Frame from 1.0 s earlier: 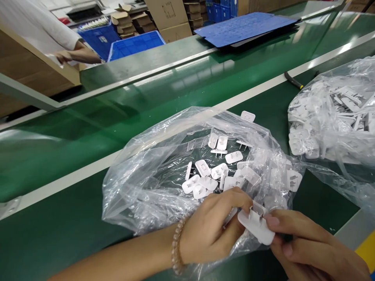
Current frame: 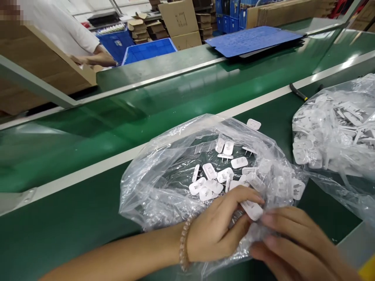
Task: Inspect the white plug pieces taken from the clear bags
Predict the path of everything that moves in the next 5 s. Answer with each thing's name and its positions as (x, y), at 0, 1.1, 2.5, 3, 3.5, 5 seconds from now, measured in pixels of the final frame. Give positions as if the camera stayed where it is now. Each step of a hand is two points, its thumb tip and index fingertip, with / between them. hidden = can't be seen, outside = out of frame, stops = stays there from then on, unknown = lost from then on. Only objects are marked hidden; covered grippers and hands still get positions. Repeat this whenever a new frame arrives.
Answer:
clear plastic bag of white plug pieces: (208, 178) (208, 178) (208, 178) (208, 178) (200, 201) (197, 183)
white two-prong plug piece: (252, 208) (258, 236) (267, 250) hidden hidden hidden
left hand: (247, 217)/(263, 204) (256, 256)/(252, 239) (256, 239)/(261, 242) (257, 235)/(272, 242) outside (254, 242)/(274, 212)
right hand: (260, 245)/(258, 233) (268, 232)/(254, 226) unknown

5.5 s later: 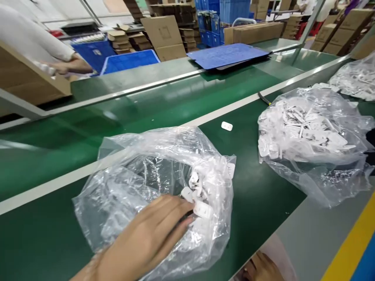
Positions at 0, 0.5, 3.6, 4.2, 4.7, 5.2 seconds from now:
clear plastic bag of white plug pieces: (159, 195) (154, 201) (169, 194) (177, 204) (163, 209) (155, 214)
left hand: (188, 219)/(196, 209) (199, 218)/(206, 212) (203, 212)/(212, 213) unknown
right hand: (244, 265)/(239, 259) (220, 245)/(211, 238) (203, 233)/(195, 222) (232, 210)/(214, 216) (223, 197)/(227, 201) (239, 225)/(229, 229)

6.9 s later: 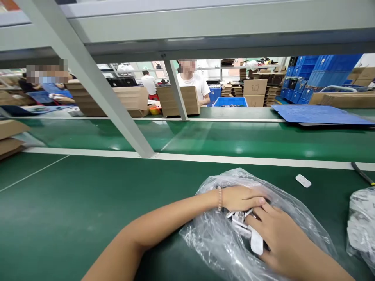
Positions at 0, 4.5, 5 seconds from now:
clear plastic bag of white plug pieces: (249, 230) (245, 210) (245, 210)
white two-prong plug piece: (257, 240) (303, 227) (314, 251)
white two-prong plug piece: hidden (282, 209) (287, 223)
left hand: (267, 205)/(273, 201) (278, 216)/(279, 208) (272, 225)/(277, 227)
right hand: (259, 241)/(246, 229) (281, 213)/(285, 207) (295, 232)/(294, 231)

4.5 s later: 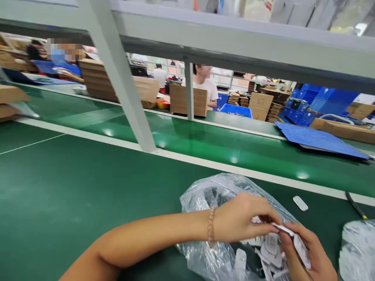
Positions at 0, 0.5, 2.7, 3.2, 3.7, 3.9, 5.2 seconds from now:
white two-prong plug piece: (302, 251) (313, 277) hidden hidden (312, 274) outside hidden
white two-prong plug piece: (284, 229) (289, 245) hidden hidden hidden hidden hidden
white two-prong plug piece: hidden hidden hidden (279, 248) (281, 243) (287, 261) hidden
left hand: (281, 237)/(282, 228) (275, 244)/(279, 248) (272, 267)/(271, 242) (284, 260)/(278, 247) (275, 236)/(278, 237) (283, 247)/(283, 247) (265, 232)/(257, 238)
right hand: (282, 233)/(284, 228) (294, 254)/(295, 254) unknown

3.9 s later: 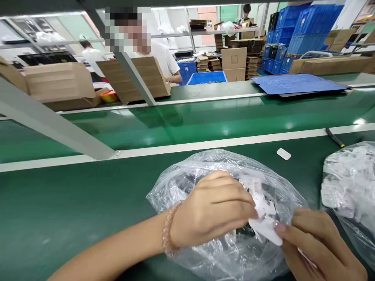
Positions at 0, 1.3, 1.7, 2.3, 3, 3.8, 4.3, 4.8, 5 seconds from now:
clear plastic bag of white plug pieces: (226, 215) (226, 215) (226, 215) (226, 215) (226, 215) (226, 215) (226, 215) (225, 212) (231, 199)
white two-prong plug piece: (267, 229) hidden (283, 114) (293, 108) hidden hidden hidden hidden hidden
left hand: (257, 222)/(259, 219) (246, 201)/(238, 210) unknown

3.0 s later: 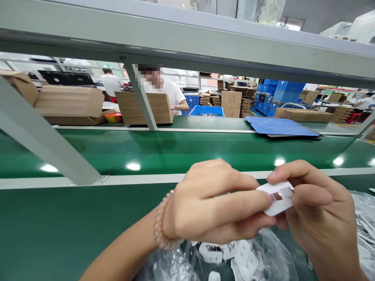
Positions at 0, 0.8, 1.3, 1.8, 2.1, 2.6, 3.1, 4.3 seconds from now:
clear plastic bag of white plug pieces: (226, 261) (226, 261) (226, 261) (210, 269) (218, 250) (225, 219) (226, 202) (242, 229)
white two-prong plug piece: hidden hidden hidden hidden hidden hidden (258, 195) (267, 198)
left hand: (279, 223)/(268, 206) (255, 198)/(264, 195) (263, 225)/(273, 228) (232, 233)/(243, 228) (238, 209)/(246, 203) (220, 199)/(217, 194) unknown
right hand: (298, 195)/(270, 186) (248, 199)/(274, 190) unknown

